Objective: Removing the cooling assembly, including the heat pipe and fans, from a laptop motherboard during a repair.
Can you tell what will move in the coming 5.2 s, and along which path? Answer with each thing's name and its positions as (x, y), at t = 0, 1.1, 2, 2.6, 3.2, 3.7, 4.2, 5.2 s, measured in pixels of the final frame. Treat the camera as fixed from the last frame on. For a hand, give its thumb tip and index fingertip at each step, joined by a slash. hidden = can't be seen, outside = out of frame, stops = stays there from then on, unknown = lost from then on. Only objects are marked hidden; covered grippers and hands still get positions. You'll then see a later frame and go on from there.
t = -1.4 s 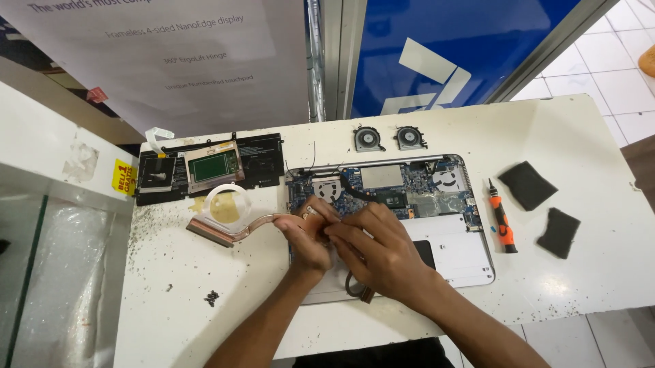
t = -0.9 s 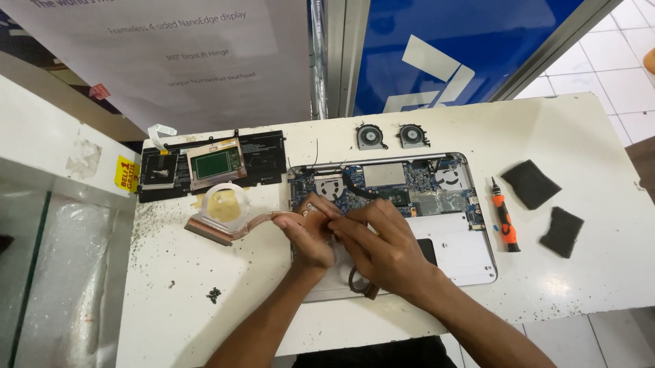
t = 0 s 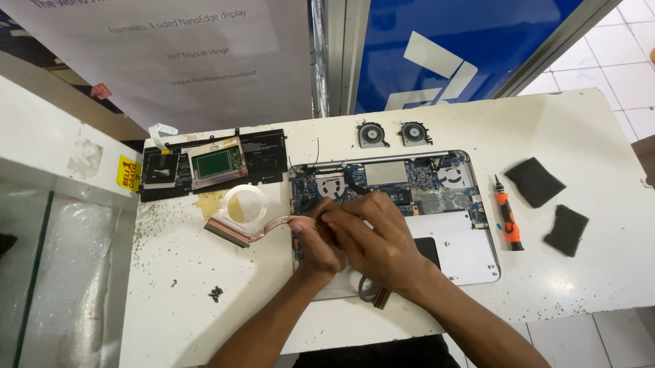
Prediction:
copper heat pipe assembly: (307, 221) (303, 222) (312, 210) (332, 207) (341, 212) (342, 211) (339, 215) (335, 209)
left hand: (276, 232)/(319, 210) (256, 227)/(317, 211) (264, 210)/(321, 199) (326, 190)/(358, 225) (335, 196)/(354, 223) (344, 201)/(352, 222) (337, 207)/(355, 231) (317, 192)/(353, 224)
right hand: (326, 223)/(322, 223) (334, 228)/(327, 228) (406, 195)/(397, 191) (419, 182)/(411, 178) (375, 201)/(359, 206) (358, 212)/(345, 216) (364, 209)/(350, 218) (384, 200)/(370, 202)

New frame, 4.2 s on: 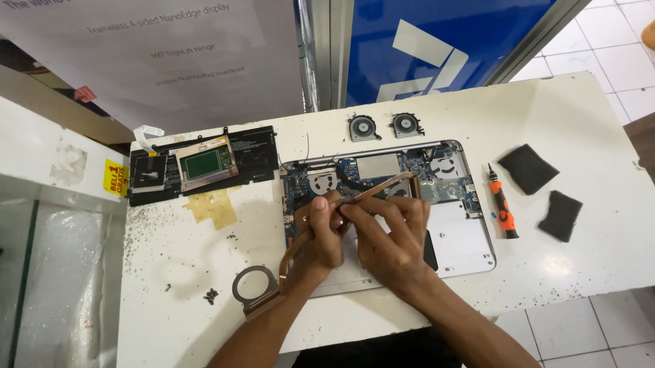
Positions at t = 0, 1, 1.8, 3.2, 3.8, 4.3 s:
copper heat pipe assembly: (330, 211) (325, 205) (326, 209) (325, 209) (322, 209) (310, 198)
left hand: (327, 203)/(347, 226) (306, 189)/(345, 219) (307, 195)/(341, 223) (303, 198)/(339, 224) (303, 197)/(336, 223) (286, 187)/(324, 215)
right hand: (353, 204)/(339, 214) (373, 194)/(359, 197) (380, 187)/(366, 192) (368, 186)/(352, 193) (369, 187)/(354, 193) (402, 163)/(391, 164)

